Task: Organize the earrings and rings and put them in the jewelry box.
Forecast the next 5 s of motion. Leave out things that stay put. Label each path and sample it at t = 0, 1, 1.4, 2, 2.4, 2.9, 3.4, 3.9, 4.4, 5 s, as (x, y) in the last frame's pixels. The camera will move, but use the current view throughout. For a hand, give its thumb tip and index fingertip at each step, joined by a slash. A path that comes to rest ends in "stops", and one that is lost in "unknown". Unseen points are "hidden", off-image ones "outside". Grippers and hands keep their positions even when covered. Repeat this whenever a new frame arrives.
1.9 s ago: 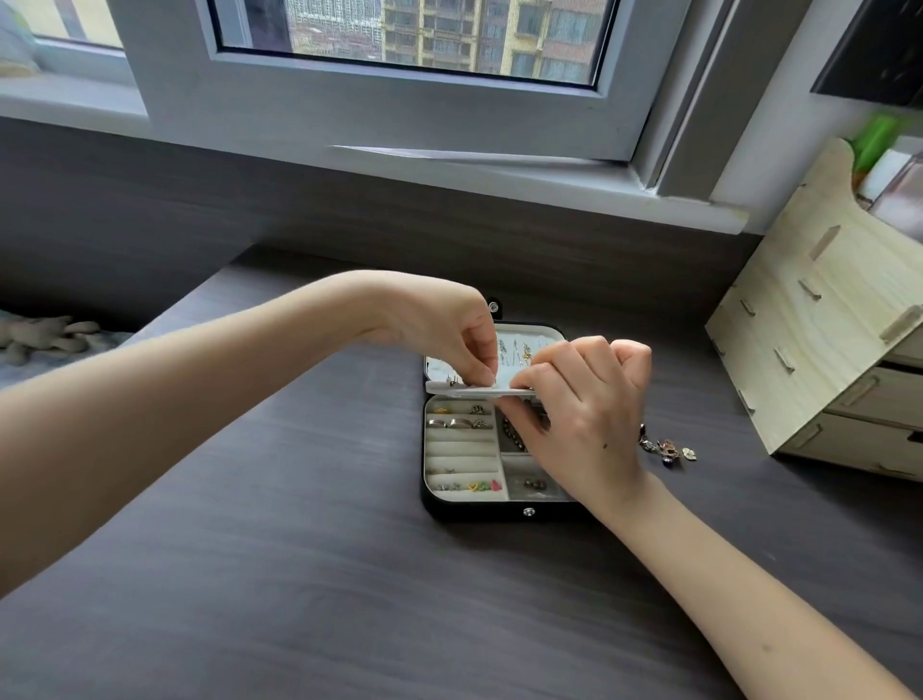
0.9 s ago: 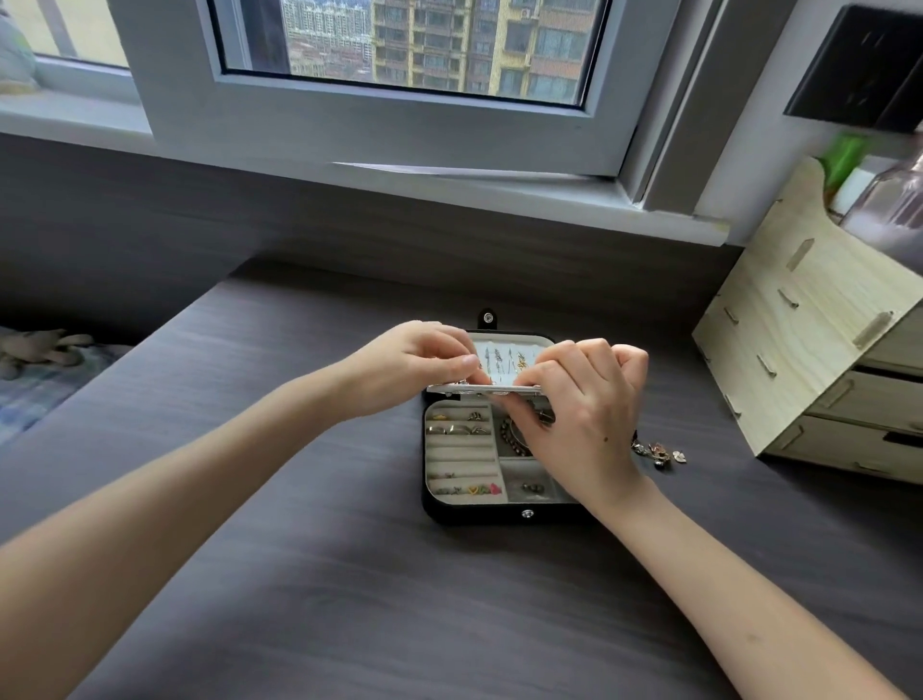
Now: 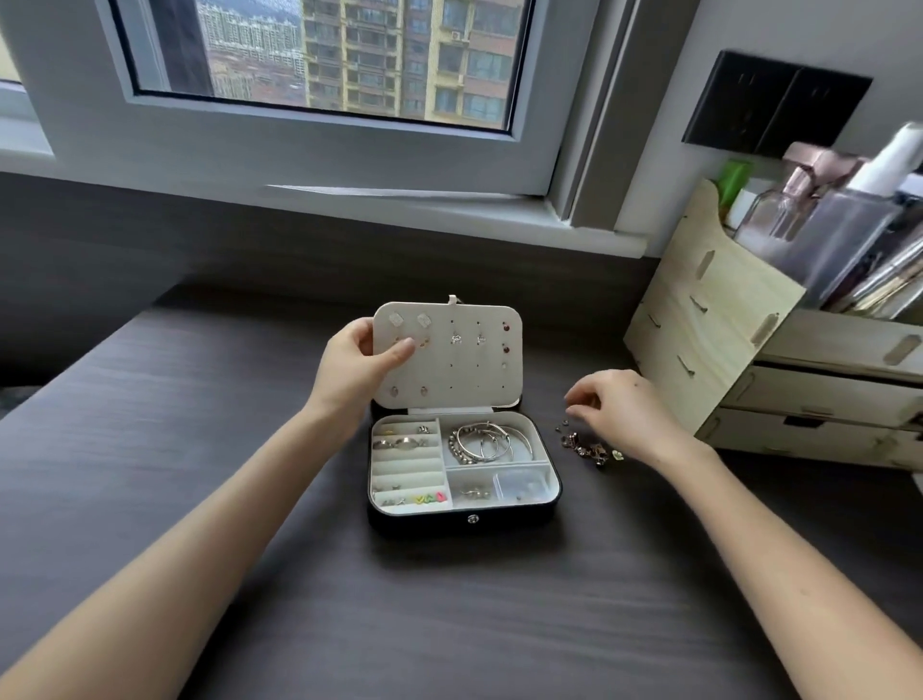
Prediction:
white earring panel of the jewelry box: (447, 355) (439, 370) stops
small metal stud earring: hidden (476, 403) (388, 459) (378, 475) (387, 465) (380, 469) stops
small metal stud earring: hidden hidden hidden hidden hidden hidden hidden (552, 424) (486, 407) (430, 460)
left hand: (411, 342)/(405, 327) (377, 376)/(376, 354) (362, 405)/(372, 397) (356, 400)/(371, 395) (357, 397)/(370, 394) (374, 423)/(374, 415) (378, 424)/(382, 422) (373, 420)/(380, 417) stops
right hand: (568, 400)/(562, 397) (473, 402)/(488, 407) (385, 459)/(379, 450) (377, 467)/(386, 461) (393, 461)/(384, 459) (391, 461)/(388, 457) (472, 409)/(464, 397) (550, 416)/(555, 425) (478, 403)/(487, 424) (416, 450)/(430, 464)

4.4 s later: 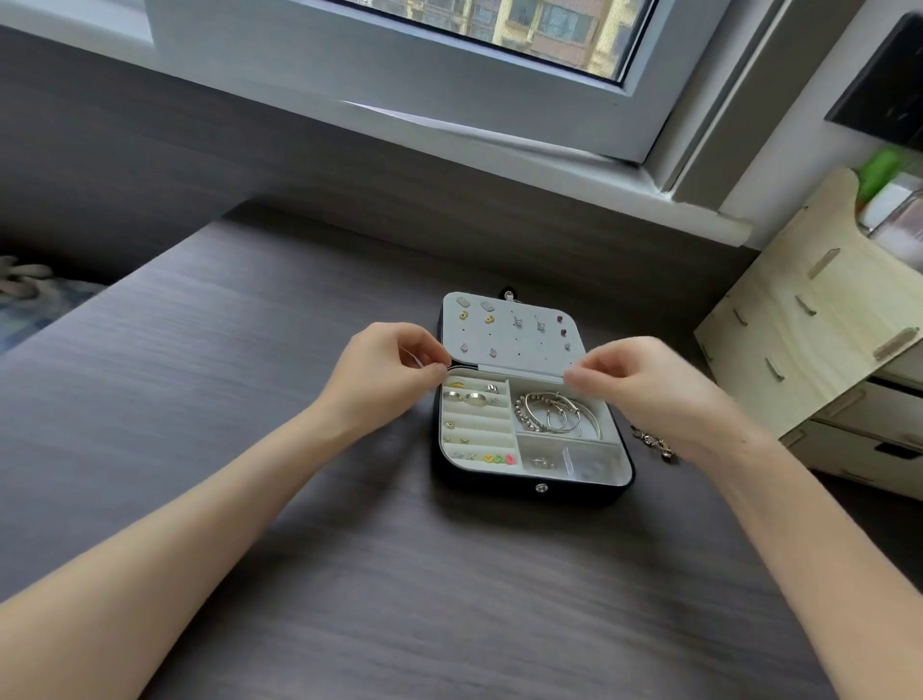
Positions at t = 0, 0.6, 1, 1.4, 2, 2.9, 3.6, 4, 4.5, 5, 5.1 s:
white earring panel of the jewelry box: (512, 333) (512, 333) (512, 333) (512, 333) (512, 333) (512, 333) (512, 333) (509, 328) (509, 329) (522, 311) (523, 312)
small metal stud earring: (567, 377) (499, 422) (502, 431) stops
black clover earring: hidden hidden hidden (644, 425) (564, 362) (528, 303) (468, 325) (470, 316) (466, 316) (475, 324) (476, 325)
left hand: (443, 365)/(453, 367) (445, 368)/(453, 368) (446, 373)/(457, 373) (448, 373)/(461, 370) (530, 340)/(533, 365) (483, 283)/(480, 302) (447, 289)/(449, 303) (440, 277)/(446, 285) (438, 274)/(444, 281) (445, 267)/(455, 276) (447, 265)/(456, 275)
right hand: (559, 371)/(564, 395) (486, 409)/(497, 425) (503, 407)/(512, 405) (646, 416)/(636, 411) (562, 360)/(557, 363) (520, 304)/(522, 308) (465, 321)/(478, 324) (471, 312)/(475, 317) (465, 307)/(465, 317) (480, 314)/(482, 318) (482, 315)/(481, 320)

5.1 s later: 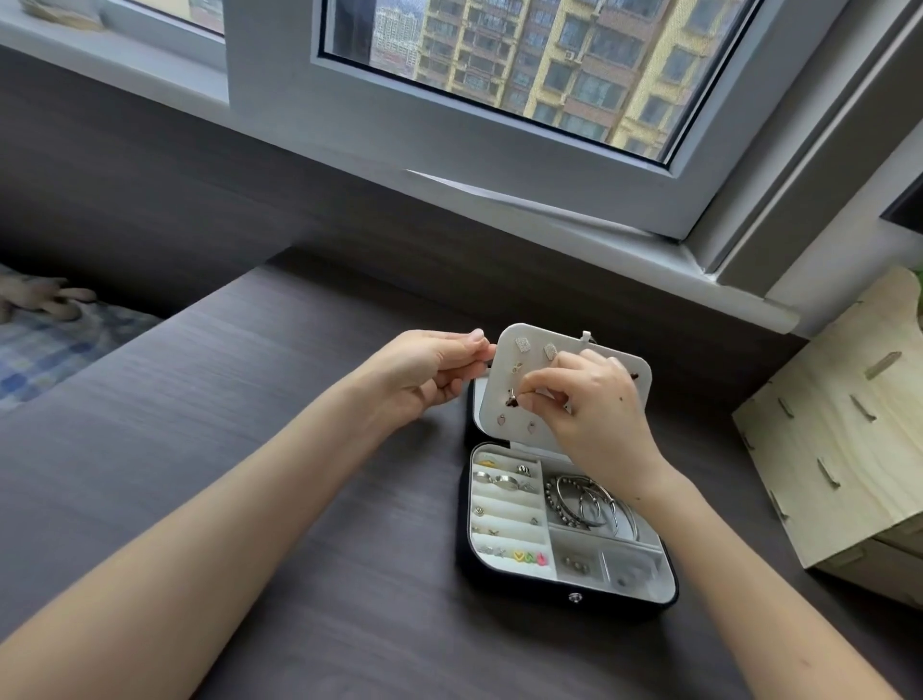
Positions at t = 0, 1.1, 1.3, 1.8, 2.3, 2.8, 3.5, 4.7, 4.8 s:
white earring panel of the jewelry box: (561, 391) (587, 449) (591, 454) (589, 453) (589, 453) (591, 454) (598, 453) (565, 394) (562, 396)
left hand: (485, 335)/(495, 346) (507, 401)/(502, 413) (519, 424)/(509, 434) (518, 414)/(522, 425) (521, 414)/(526, 424) (521, 423)/(525, 434) (517, 424)/(512, 444) (509, 383)/(510, 392) (509, 384)/(512, 396)
right hand: (519, 390)/(517, 395) (523, 420)/(544, 414) (521, 423)/(547, 418) (520, 424)/(549, 417) (520, 423)/(552, 419) (520, 424)/(552, 419) (519, 424)/(551, 418) (715, 501)/(703, 505) (718, 507)/(705, 509)

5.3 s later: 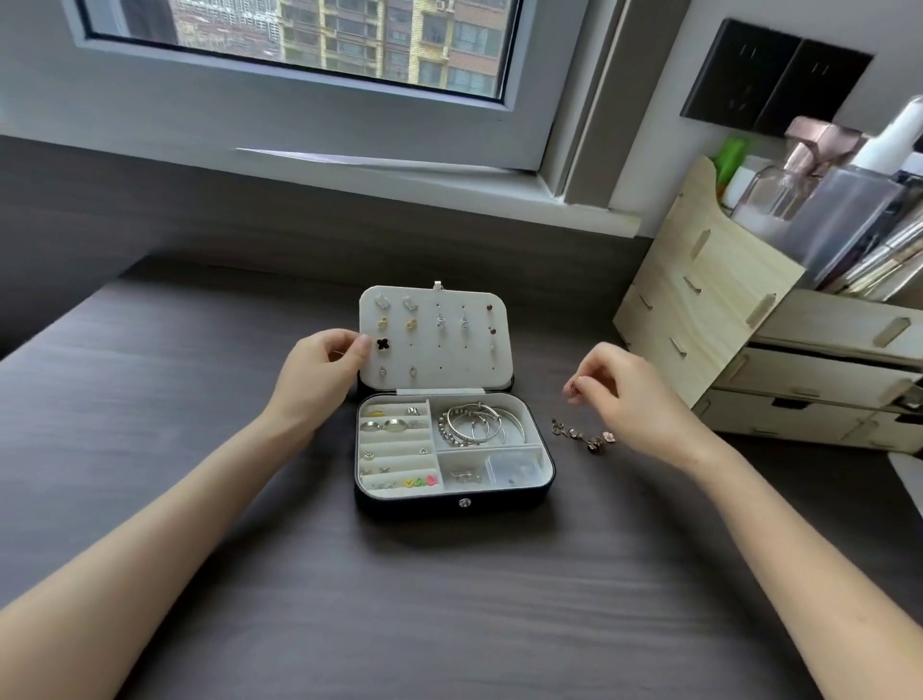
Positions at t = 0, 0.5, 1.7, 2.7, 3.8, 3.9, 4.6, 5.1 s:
white earring panel of the jewelry box: (436, 338) (431, 338) (439, 322) (439, 331) (448, 385) stops
black clover earring: (567, 393) (410, 350) (373, 357) (420, 351) hidden hidden hidden hidden
left hand: (368, 334)/(381, 347) (371, 330)/(373, 316) (382, 321)/(389, 340) (357, 291)/(361, 305) (427, 370)/(420, 382) (426, 368)/(420, 378) (433, 369)/(422, 375) (437, 366)/(425, 369)
right hand: (577, 377)/(575, 388) (410, 351)/(400, 338) (368, 346)/(369, 348) (417, 335)/(431, 332) (424, 373)/(470, 379) stops

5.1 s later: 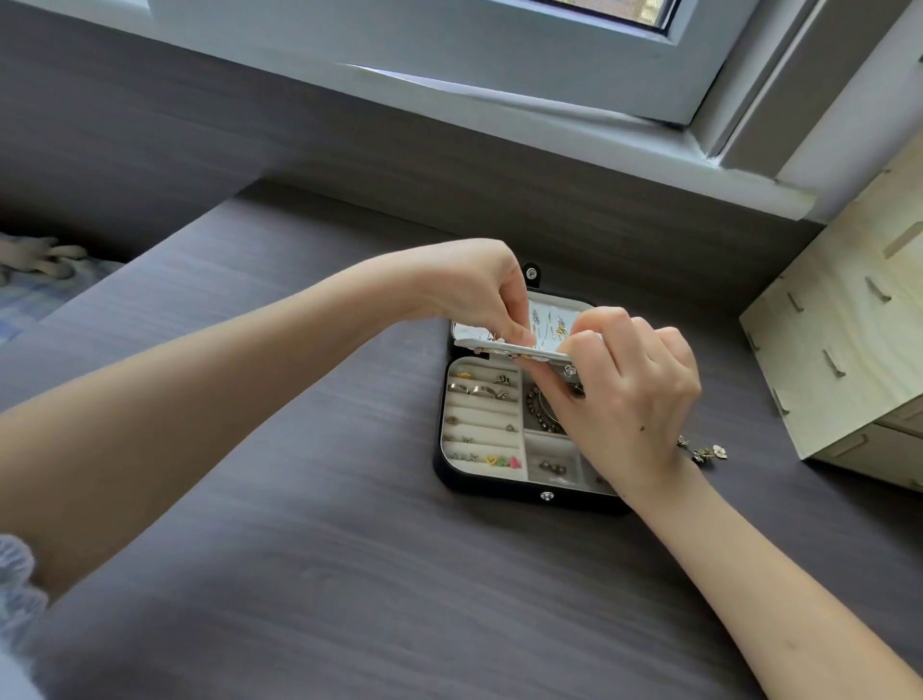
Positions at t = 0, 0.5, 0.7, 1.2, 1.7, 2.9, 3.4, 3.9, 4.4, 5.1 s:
white earring panel of the jewelry box: (555, 357) (557, 357) (557, 359) (557, 362) (560, 359) (559, 357) (543, 298) (543, 303) stops
white and gold flower earring: (720, 452) (720, 452) (720, 452) (720, 452) (720, 452) (720, 452) (720, 452) (720, 452) (720, 423) (479, 392)
left hand: (540, 336)/(526, 337) (542, 330)/(530, 348) (537, 333)/(527, 352) (534, 336)/(527, 348) (535, 340)/(526, 352) (538, 342)/(527, 349) (475, 235)/(512, 286) (479, 300)/(488, 283) (479, 304)/(482, 285) (467, 302)/(467, 280)
right hand: (527, 337)/(585, 353) (532, 334)/(582, 355) (534, 335)/(581, 356) (534, 336)/(579, 357) (534, 336)/(579, 357) (530, 335)/(582, 356) (517, 295)/(558, 235) (713, 411)/(698, 413) (716, 411)/(724, 425) (511, 406)/(467, 366)

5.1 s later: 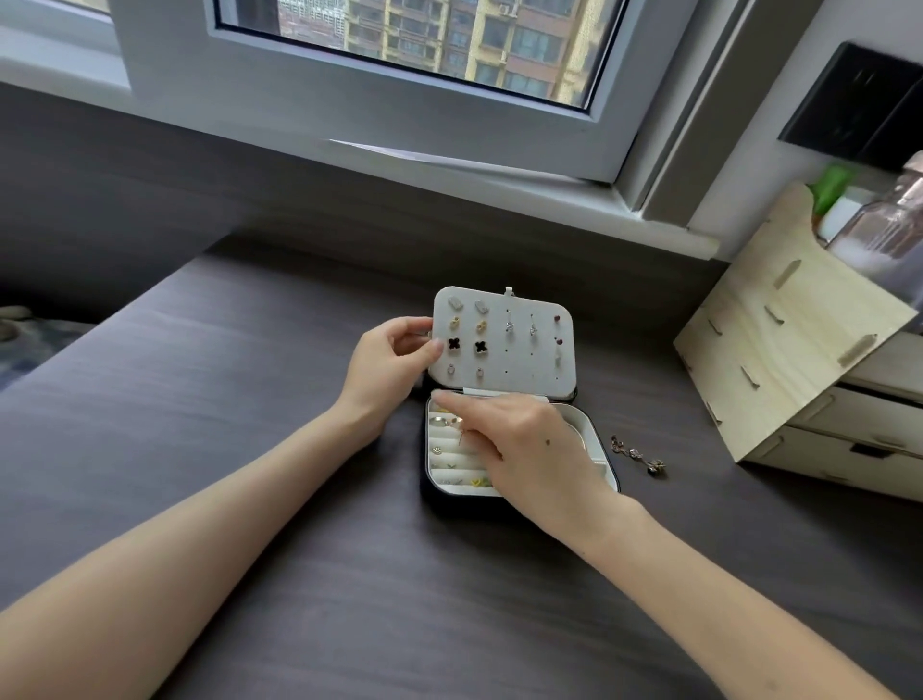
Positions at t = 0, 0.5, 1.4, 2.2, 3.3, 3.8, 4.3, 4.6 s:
white and gold flower earring: (459, 424) (444, 422) (436, 435) stops
white and gold flower earring: (656, 465) (656, 465) (659, 464) (651, 442) (447, 432) stops
right hand: (488, 435)/(446, 402) (475, 423)/(443, 378) (664, 467)/(652, 452) (648, 437)/(647, 444) (455, 415)/(467, 433) (487, 438)/(476, 429) (488, 426)/(477, 429) (468, 424)/(482, 447)

